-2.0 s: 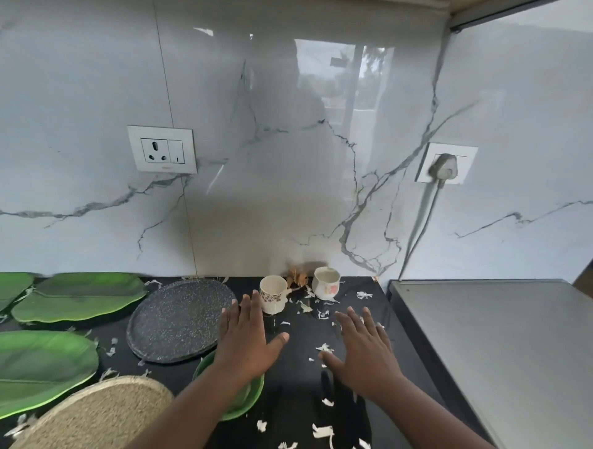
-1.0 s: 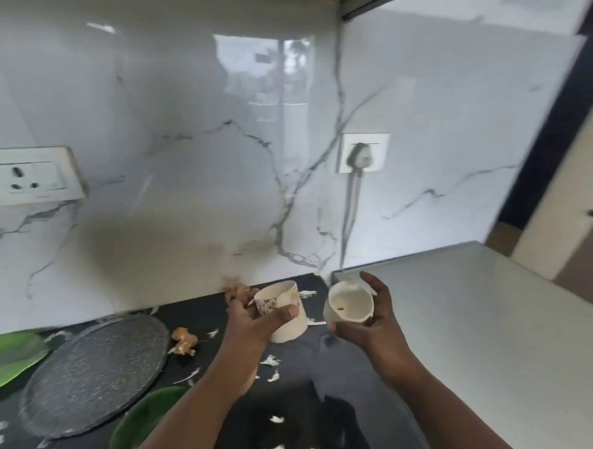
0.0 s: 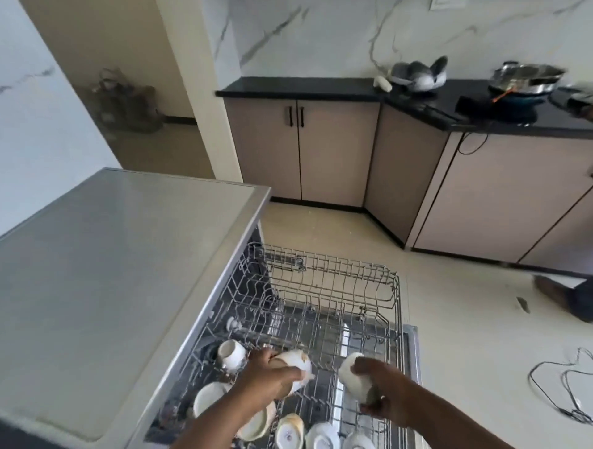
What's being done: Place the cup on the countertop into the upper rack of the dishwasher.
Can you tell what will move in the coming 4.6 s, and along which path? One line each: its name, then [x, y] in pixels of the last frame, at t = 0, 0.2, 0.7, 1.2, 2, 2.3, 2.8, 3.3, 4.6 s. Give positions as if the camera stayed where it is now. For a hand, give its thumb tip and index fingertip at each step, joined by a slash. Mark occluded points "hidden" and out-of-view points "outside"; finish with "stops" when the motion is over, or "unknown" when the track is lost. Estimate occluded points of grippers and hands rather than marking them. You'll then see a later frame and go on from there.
white cup with dark floral pattern: [293, 368] [295, 370] [305, 361] [306, 368] [308, 370] [308, 371] [312, 373] [309, 377] [309, 377]
white cup with orange flower: [357, 377] [356, 378] [332, 372] [330, 375] [333, 376] [332, 380] [333, 380] [338, 384] [338, 384]
left hand: [303, 368]/[285, 352] [308, 378]/[280, 355] [319, 364]/[292, 345] [324, 369]/[292, 349] [317, 374]/[298, 353] [318, 370]/[298, 351] [322, 375]/[302, 350] [316, 370]/[299, 355] outside
right hand: [348, 374]/[354, 372] [343, 395]/[363, 372] [320, 385]/[340, 358] [314, 383]/[344, 364] [320, 387]/[342, 365] [321, 389]/[337, 367] [321, 387]/[340, 365] [327, 378]/[345, 355] outside

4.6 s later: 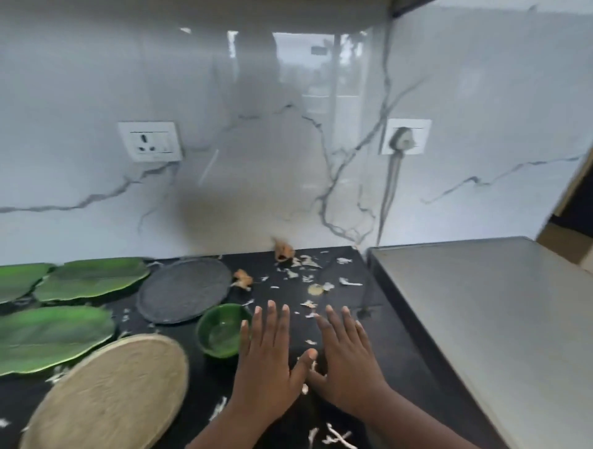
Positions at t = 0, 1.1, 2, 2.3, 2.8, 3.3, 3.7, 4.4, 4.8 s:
green bowl: [223, 331] [360, 299] outside outside outside [584, 439] stops
left hand: [309, 349]/[283, 317] [321, 283]/[339, 297] outside outside outside outside outside outside outside
right hand: [300, 364]/[314, 309] [361, 295]/[377, 282] outside outside outside outside outside outside outside

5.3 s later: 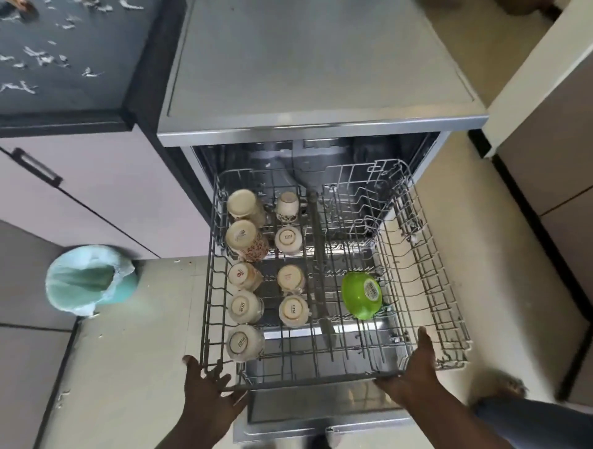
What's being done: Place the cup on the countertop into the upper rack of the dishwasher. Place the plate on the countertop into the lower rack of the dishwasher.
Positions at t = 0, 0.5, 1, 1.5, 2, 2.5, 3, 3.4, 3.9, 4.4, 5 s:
upper dishwasher rack: [326, 273] [322, 227] [315, 165] [302, 172] stops
left hand: [192, 345]/[231, 362] [196, 281]/[230, 298] [236, 182]/[246, 182] [292, 255]/[279, 238] outside outside outside outside outside outside outside
right hand: [416, 322]/[399, 345] [412, 260]/[397, 284] [395, 163]/[361, 173] [355, 190]/[347, 200] [307, 444]/[327, 422] outside outside/[39, 428] outside outside outside outside

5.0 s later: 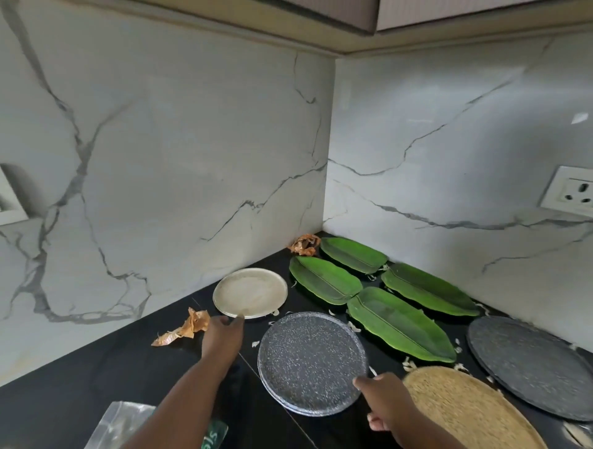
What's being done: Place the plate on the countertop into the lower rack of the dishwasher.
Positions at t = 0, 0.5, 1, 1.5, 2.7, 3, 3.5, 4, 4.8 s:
small cream plate: [250, 293] [250, 291] [257, 280] [397, 303] hidden hidden hidden hidden hidden
grey speckled plate: [312, 362] [302, 359] [314, 348] [500, 379] hidden hidden hidden hidden hidden
left hand: [242, 315]/[232, 324] [233, 305]/[202, 303] [244, 294]/[240, 292] [353, 286]/[365, 281] unknown
right hand: [357, 385]/[366, 397] [347, 367]/[352, 372] [356, 353]/[351, 349] [561, 445]/[541, 419] unknown

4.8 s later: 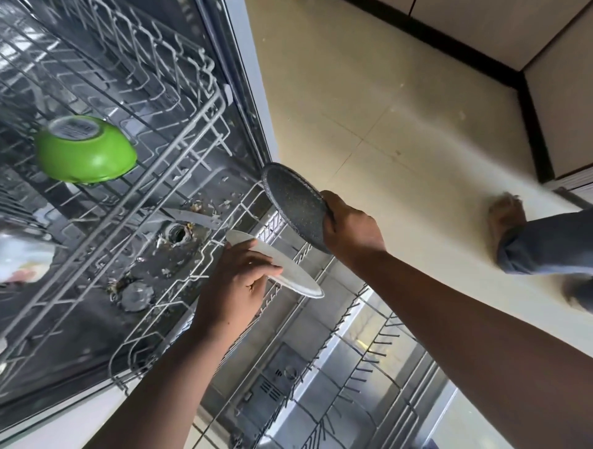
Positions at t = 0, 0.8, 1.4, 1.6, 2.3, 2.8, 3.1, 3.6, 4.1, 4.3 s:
small cream plate: [276, 265] [279, 254] [284, 221] [284, 234] [291, 238] stops
left hand: [263, 269]/[277, 265] [265, 256]/[278, 244] [250, 338]/[237, 304] [247, 353]/[233, 322] outside/[206, 440] outside unknown
right hand: [328, 210]/[319, 193] [290, 272]/[282, 251] [305, 231]/[301, 218] [302, 240]/[297, 226] [307, 379]/[321, 333] outside unknown

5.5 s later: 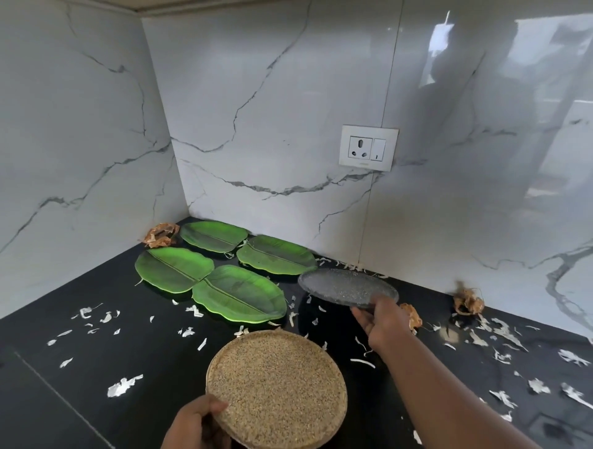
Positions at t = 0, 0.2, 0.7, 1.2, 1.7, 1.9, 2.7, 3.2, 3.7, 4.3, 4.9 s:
tan speckled plate: [276, 389] [273, 389] outside hidden hidden hidden hidden outside outside outside outside
dark grey speckled plate: [347, 288] [366, 275] outside hidden hidden hidden hidden hidden hidden hidden hidden
left hand: [234, 431]/[236, 419] [218, 415]/[224, 413] outside unknown
right hand: [365, 298]/[367, 300] [375, 313]/[378, 309] outside unknown

